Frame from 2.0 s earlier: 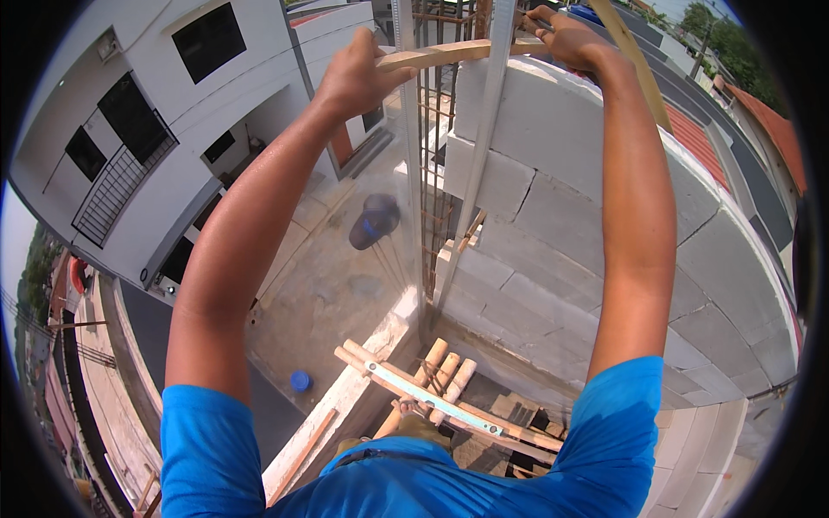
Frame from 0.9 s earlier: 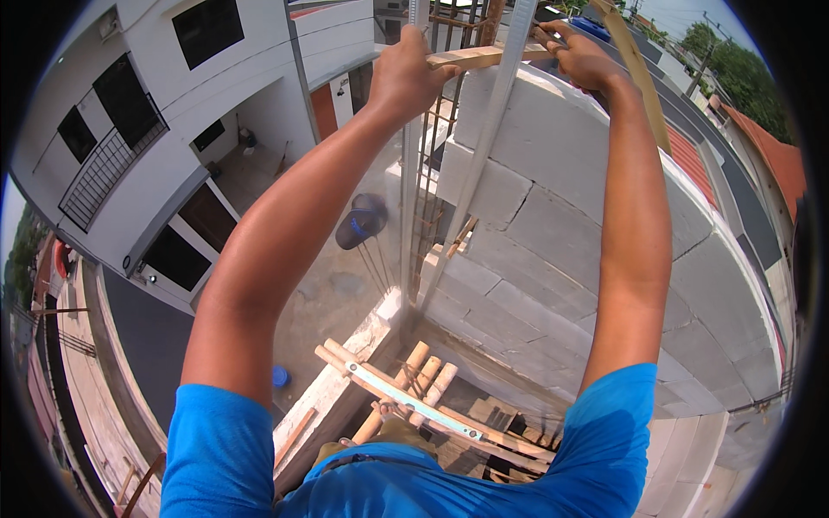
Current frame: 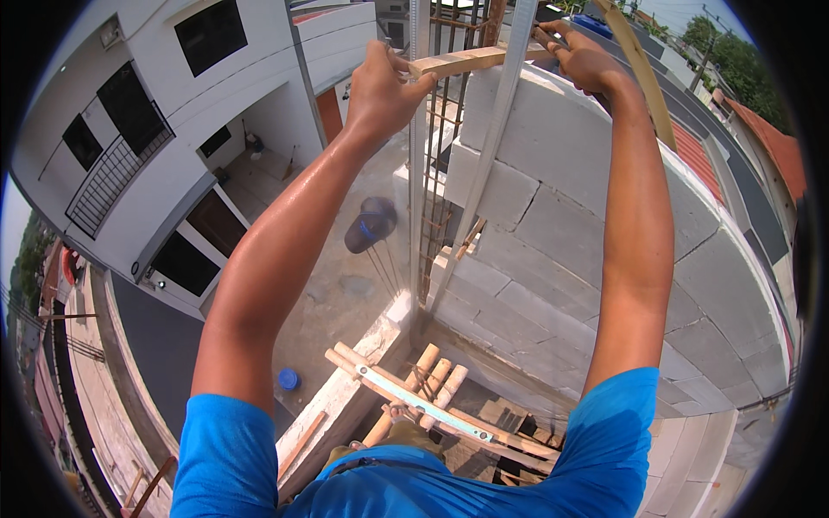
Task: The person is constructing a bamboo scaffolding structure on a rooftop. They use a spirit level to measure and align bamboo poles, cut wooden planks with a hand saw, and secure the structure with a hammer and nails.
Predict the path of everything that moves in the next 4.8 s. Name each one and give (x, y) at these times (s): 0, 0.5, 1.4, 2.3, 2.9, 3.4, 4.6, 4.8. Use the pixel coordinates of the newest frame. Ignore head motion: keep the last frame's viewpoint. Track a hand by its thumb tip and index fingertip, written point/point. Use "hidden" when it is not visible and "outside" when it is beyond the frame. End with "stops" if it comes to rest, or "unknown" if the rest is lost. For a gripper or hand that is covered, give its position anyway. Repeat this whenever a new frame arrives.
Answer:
short wooden plank: (466, 60) (477, 56) (529, 55) (537, 50) (534, 53) (538, 54) (525, 58) (494, 40)
claw hammer with wooden handle: (547, 38) (549, 33) (542, 29) (557, 35) (561, 6) (573, 3) (605, 83) (615, 100)
left hand: (433, 76)/(396, 69) (426, 46)/(398, 50) (504, 25)/(499, 27) (513, 29)/(503, 27) (514, 36)/(504, 33) (509, 35)/(504, 31) (474, 63)/(473, 58) (480, 58)/(478, 53)
right hand: (554, 43)/(547, 29) (552, 37)/(544, 22) (551, 41)/(543, 28) (554, 39)/(549, 28) (556, 6)/outside outside (603, 72)/(601, 54) (615, 89)/(613, 70)

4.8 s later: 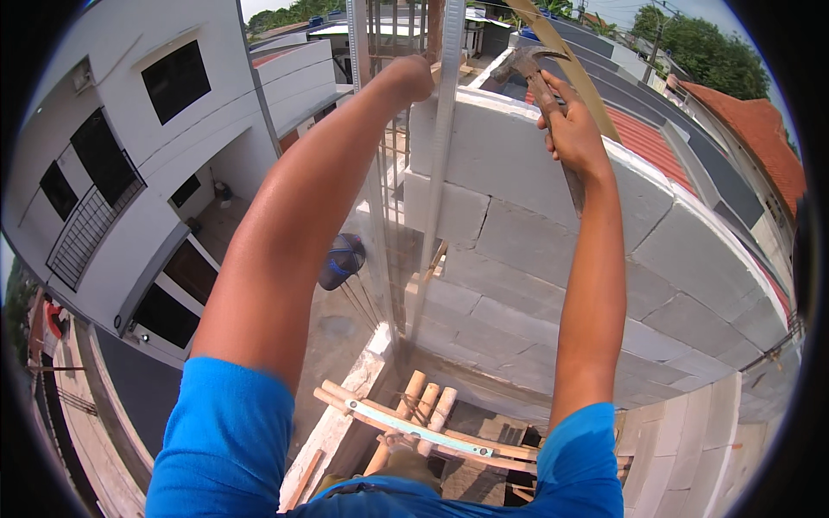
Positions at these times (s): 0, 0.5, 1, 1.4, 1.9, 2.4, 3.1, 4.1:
short wooden plank: (433, 70) (403, 104) (311, 421) (304, 511) (319, 491) (335, 470) (336, 447) (334, 447)
claw hammer with wooden handle: (548, 106) (540, 214) (444, 400) (393, 469) (379, 458) (359, 440) (347, 440) (342, 436)
left hand: (421, 89)/(420, 84) (398, 147)/(389, 134) (315, 447)/(306, 438) outside (322, 501)/(313, 495) (338, 476)/(330, 474) (338, 452)/(330, 449) (337, 451)/(329, 447)
right hand: (545, 95)/(544, 78) (544, 209)/(553, 185) (440, 411)/(445, 394) (395, 478)/(397, 468) (386, 465)/(390, 460) (366, 446)/(366, 442) (352, 445)/(351, 440) (343, 448)/(342, 442)

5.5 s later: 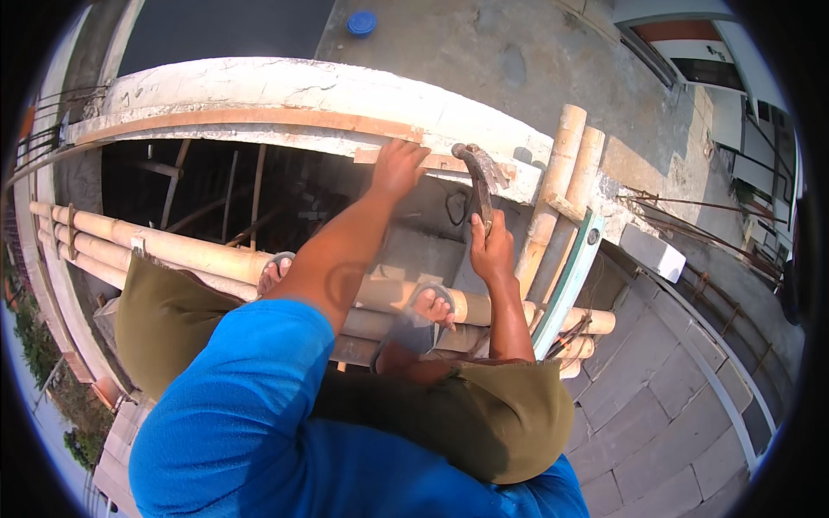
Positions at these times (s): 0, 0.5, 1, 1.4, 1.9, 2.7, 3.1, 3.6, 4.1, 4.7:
short wooden plank: (438, 163) (441, 161) (441, 162) (435, 160) (395, 152) (125, 469) hidden hidden hidden hidden
claw hammer with wooden handle: (482, 197) (477, 204) (485, 198) (510, 209) (539, 333) outside outside outside outside outside
left hand: (425, 169)/(429, 149) (427, 169)/(432, 149) (425, 170)/(430, 151) (428, 168)/(422, 151) (369, 158)/(341, 170) (126, 510)/(77, 426) unknown
right hand: (476, 220)/(485, 218) (471, 219)/(481, 218) (472, 215)/(481, 218) (494, 233)/(496, 240) (528, 363)/(530, 358) outside outside outside outside outside

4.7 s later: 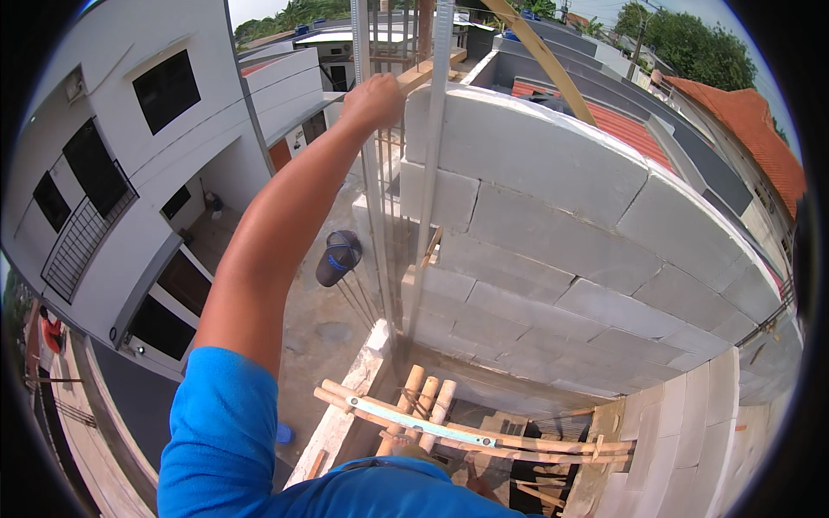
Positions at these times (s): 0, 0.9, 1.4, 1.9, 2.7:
short wooden plank: (412, 78) (428, 78) (425, 80) (435, 79) (420, 85)
claw hammer with wooden handle: (470, 469) (491, 388) (496, 355) (557, 92) (509, 36)
left hand: (395, 98)/(390, 90) (415, 93)/(413, 79) (409, 91)/(410, 83) (421, 84)/(420, 80) (426, 84)/(424, 82)
right hand: (468, 476)/(470, 481) (488, 401)/(487, 399) (497, 380)/(499, 369) (562, 125)/(567, 102) (520, 42)/(514, 30)

